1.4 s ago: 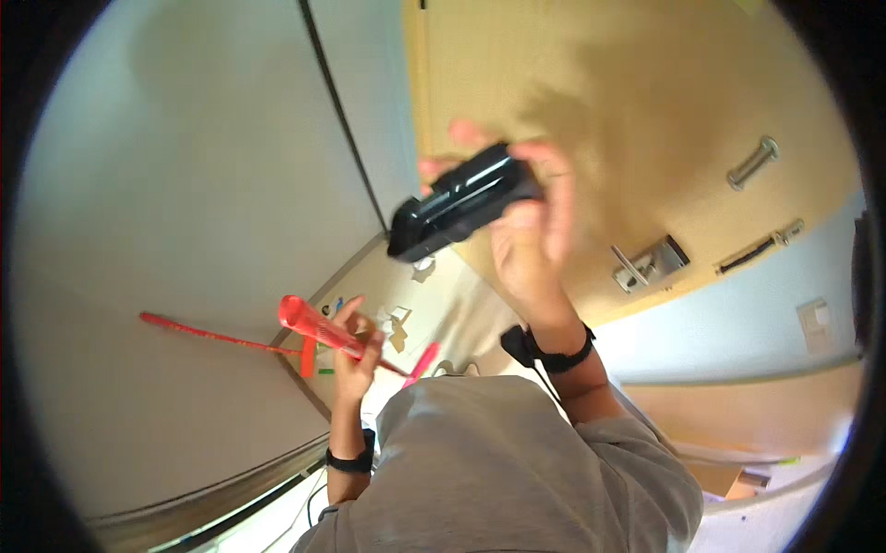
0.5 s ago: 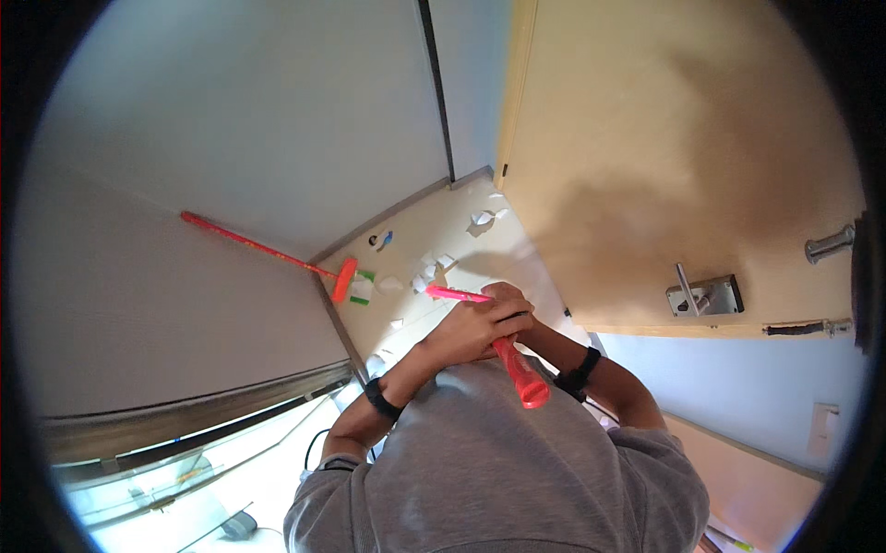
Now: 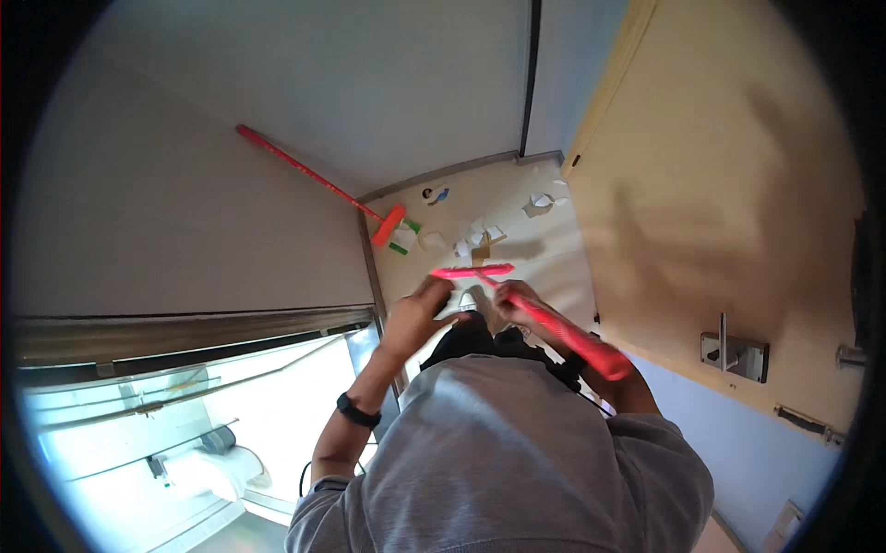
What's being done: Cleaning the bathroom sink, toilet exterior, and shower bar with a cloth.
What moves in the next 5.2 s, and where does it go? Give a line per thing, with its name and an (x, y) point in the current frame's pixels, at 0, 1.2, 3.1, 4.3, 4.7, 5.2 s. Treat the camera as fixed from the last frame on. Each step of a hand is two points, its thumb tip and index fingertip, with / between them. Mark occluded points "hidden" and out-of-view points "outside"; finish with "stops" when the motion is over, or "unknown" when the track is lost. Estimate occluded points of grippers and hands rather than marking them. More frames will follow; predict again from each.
pink broom with red handle: (507, 293) (562, 263) (526, 429) (608, 462) (588, 451) (572, 506)
black handheld device: (440, 299) (396, 316) hidden hidden hidden hidden
left hand: (464, 315)/(455, 290) (403, 323)/(402, 317) (554, 261)/(554, 258) (594, 482)/(591, 482) (583, 472)/(578, 475) (565, 519)/(558, 524)
right hand: (508, 283)/(496, 277) (578, 248)/(581, 254) (524, 430)/(517, 429) (592, 439)/(587, 436) (560, 419)/(563, 419) (561, 464)/(559, 465)

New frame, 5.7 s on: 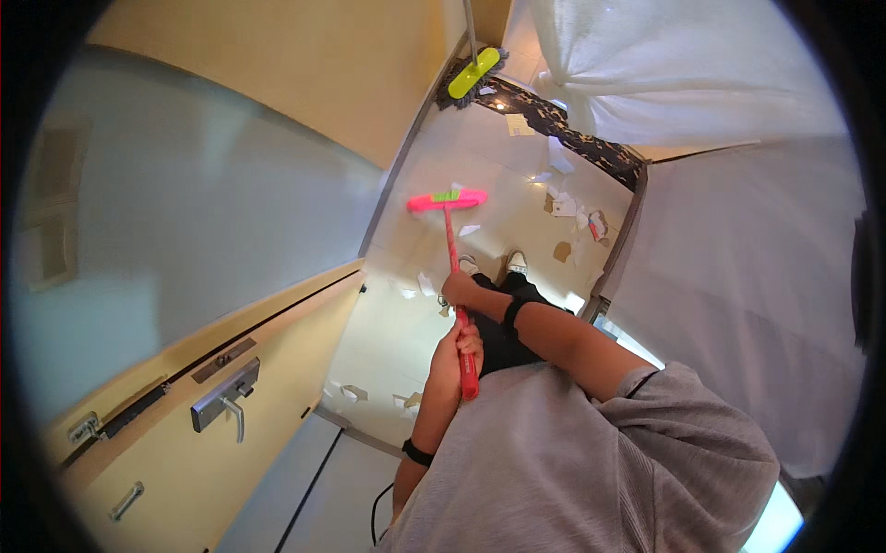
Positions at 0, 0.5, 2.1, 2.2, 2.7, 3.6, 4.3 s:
pink broom with red handle: (454, 260) (523, 188) (469, 196) (469, 194) (599, 251) (575, 276) (541, 326)
paper and cardboard scraps: (568, 210) (568, 210) (568, 210) (568, 210) (565, 244) (494, 277) (494, 277)
left hand: (462, 316)/(469, 322) (520, 241)/(533, 246) (454, 224)/(475, 222) (454, 228)/(475, 228) (556, 274)/(568, 285) (533, 331)/(544, 336) (483, 374)/(494, 384)
right hand: (455, 295)/(456, 292) (502, 224)/(503, 221) (462, 252)/(460, 246) (458, 255)/(457, 248) (536, 261)/(542, 259) (544, 288)/(545, 292) (514, 320)/(518, 322)

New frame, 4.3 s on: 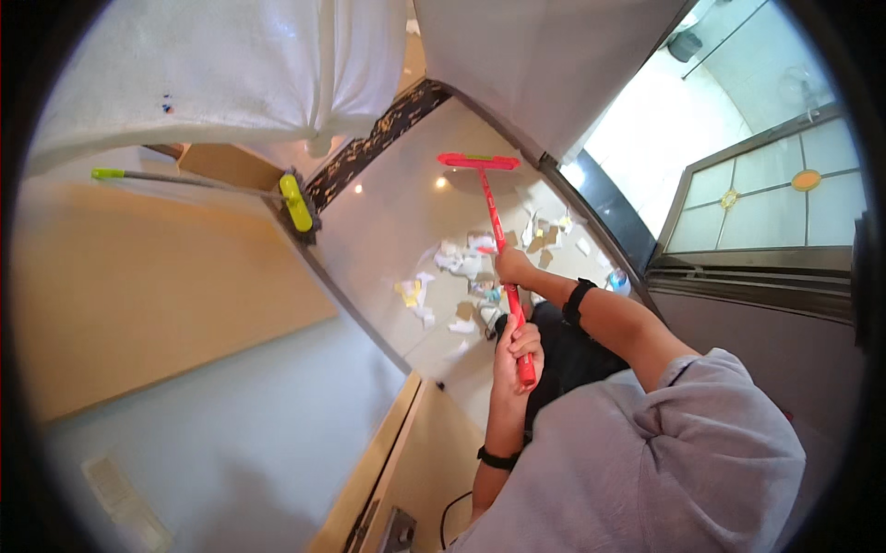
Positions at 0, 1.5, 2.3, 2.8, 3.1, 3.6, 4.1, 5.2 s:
pink broom with red handle: (498, 235) (569, 336) (572, 428) (548, 412) (456, 317) (518, 373) (587, 449) (627, 411)
paper and cardboard scraps: (478, 265) (488, 302) (528, 388) (553, 386) (553, 386) (553, 386) (553, 386) (569, 389)
left hand: (509, 316)/(523, 309) (616, 419)/(627, 402) (627, 468)/(631, 458) (608, 456)/(613, 444) (530, 371)/(529, 353) (584, 397)/(584, 387) (646, 461)/(645, 456) (691, 408)/(694, 403)
right hand: (496, 261)/(502, 258) (552, 363)/(551, 363) (601, 425)/(596, 421) (556, 390)/(559, 389) (472, 315)/(469, 305) (547, 355)/(544, 348) (588, 420)/(587, 413) (620, 389)/(620, 386)

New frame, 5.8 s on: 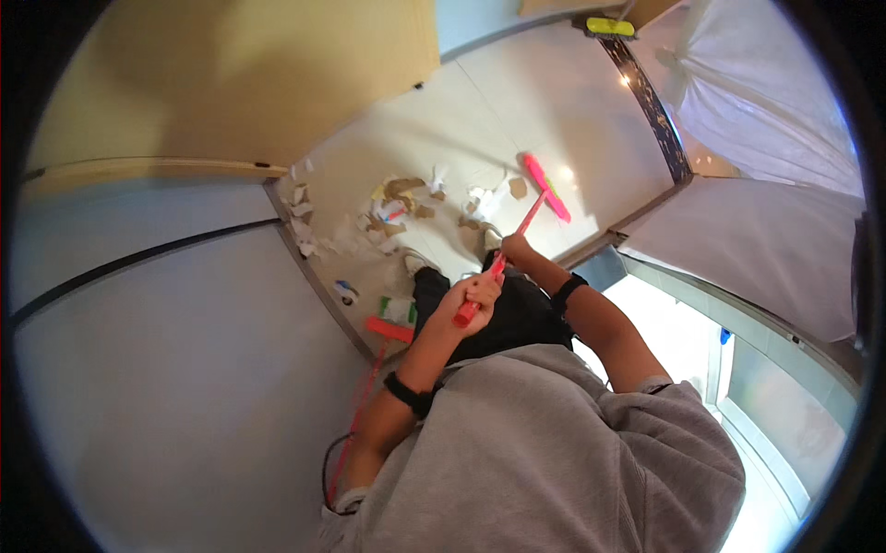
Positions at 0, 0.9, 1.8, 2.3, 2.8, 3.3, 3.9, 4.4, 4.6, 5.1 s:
pink broom with red handle: (521, 232) (291, 240) (268, 197) (243, 227) (300, 270) (450, 256) (493, 228) (456, 263) (443, 247) (390, 235)
crumpled blue and white wrapper: (470, 296) (470, 296) (470, 296) (470, 296) (470, 296) (470, 296) (470, 296) (470, 296) (451, 309) (403, 316)
left hand: (478, 274)/(483, 276) (266, 295)/(275, 288) (248, 244)/(250, 231) (212, 260)/(217, 242) (303, 259)/(304, 244) (449, 245)/(440, 237) (444, 214)/(448, 213) (418, 232)/(427, 223) (421, 217)/(404, 207) (358, 203)/(356, 200)
right hand: (492, 260)/(496, 259) (328, 259)/(329, 253) (306, 213)/(312, 209) (244, 229)/(250, 227) (282, 265)/(283, 257) (420, 207)/(418, 211) (400, 188)/(391, 188) (362, 186)/(359, 201) (366, 184)/(362, 198) (286, 193)/(305, 208)

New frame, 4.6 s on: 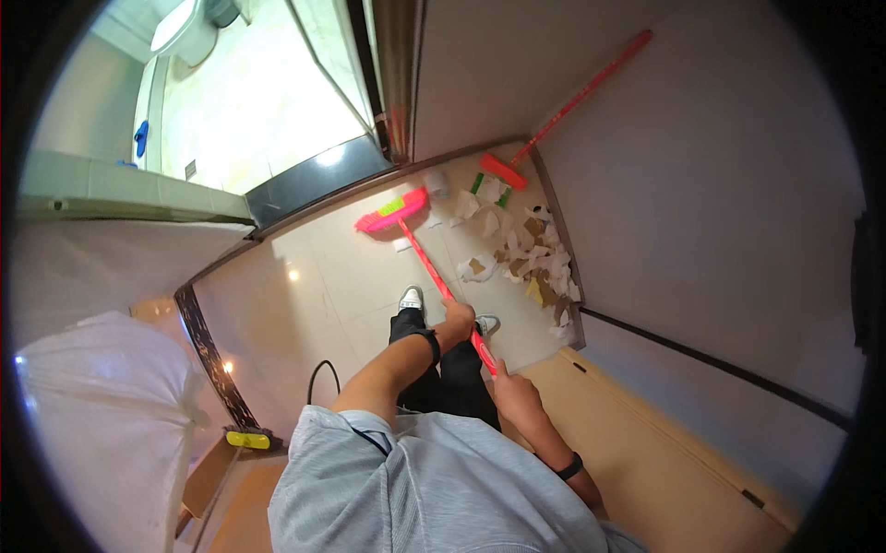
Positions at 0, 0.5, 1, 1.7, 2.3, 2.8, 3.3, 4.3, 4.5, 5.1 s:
pink broom with red handle: (435, 276) (485, 310) (593, 342) (532, 237) (576, 291) (588, 272) (603, 318) (619, 357) (620, 365) (612, 360)
paper and cardboard scraps: (537, 260) (537, 260) (617, 304) (623, 255) (611, 260) (601, 271) (619, 298) (661, 334) (688, 340) (695, 315)
green and white packet: (490, 189) (490, 189) (490, 189) (490, 189) (568, 279) (591, 302) (598, 319) (608, 341) stops
crumpled blue and white wrapper: (435, 182) (486, 186) (486, 186) (486, 186) (558, 256) (589, 269) (607, 293) (648, 334) (679, 341) (690, 317)
left hand: (449, 299)/(462, 310) (505, 334)/(506, 335) (578, 348)/(582, 349) (522, 251)/(526, 254) (555, 316)/(554, 319) (571, 284)/(572, 289) (582, 338)/(580, 337) (596, 372)/(595, 387) (593, 380)/(588, 401) (587, 396)/(584, 396)
right hand: (497, 378)/(503, 362) (566, 397)/(555, 375) (637, 393)/(635, 396) (584, 313)/(582, 296) (626, 361)/(623, 345) (627, 342)/(625, 330) (638, 386)/(635, 378) (651, 432)/(655, 419) (649, 424)/(648, 420) (606, 424)/(616, 414)

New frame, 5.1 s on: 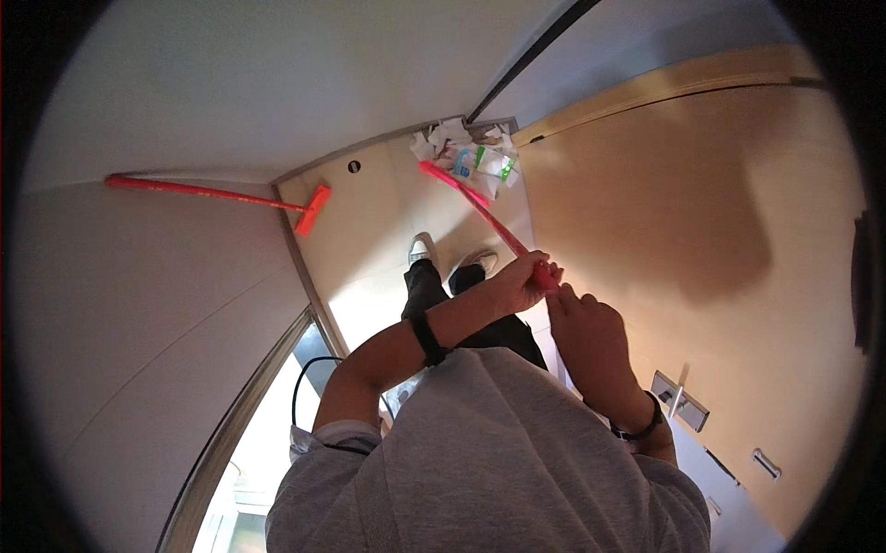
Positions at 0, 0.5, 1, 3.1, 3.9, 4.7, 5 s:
pink broom with red handle: (509, 239) (531, 239) (577, 298) (569, 117) (536, 95) hidden hidden
paper and cardboard scraps: (462, 152) (482, 161) (452, 145) (452, 145) (452, 145) hidden hidden
green and white packet: (494, 163) (505, 158) (487, 143) (487, 143) (487, 143) hidden hidden
crumpled blue and white wrapper: (464, 163) (482, 165) (462, 156) (462, 156) (462, 156) hidden hidden
left hand: (549, 255)/(547, 261) (559, 253)/(558, 258) (509, 258)/(529, 254) (149, 370)/(142, 332) (262, 510)/(240, 481) (486, 288)/(480, 294) (496, 328)/(500, 317)
right hand: (567, 320)/(563, 299) (582, 314)/(576, 293) (619, 329)/(616, 325) (671, 80)/(656, 70) (601, 15)/(597, 8) (425, 244)/(420, 250) (394, 196)/(392, 195)

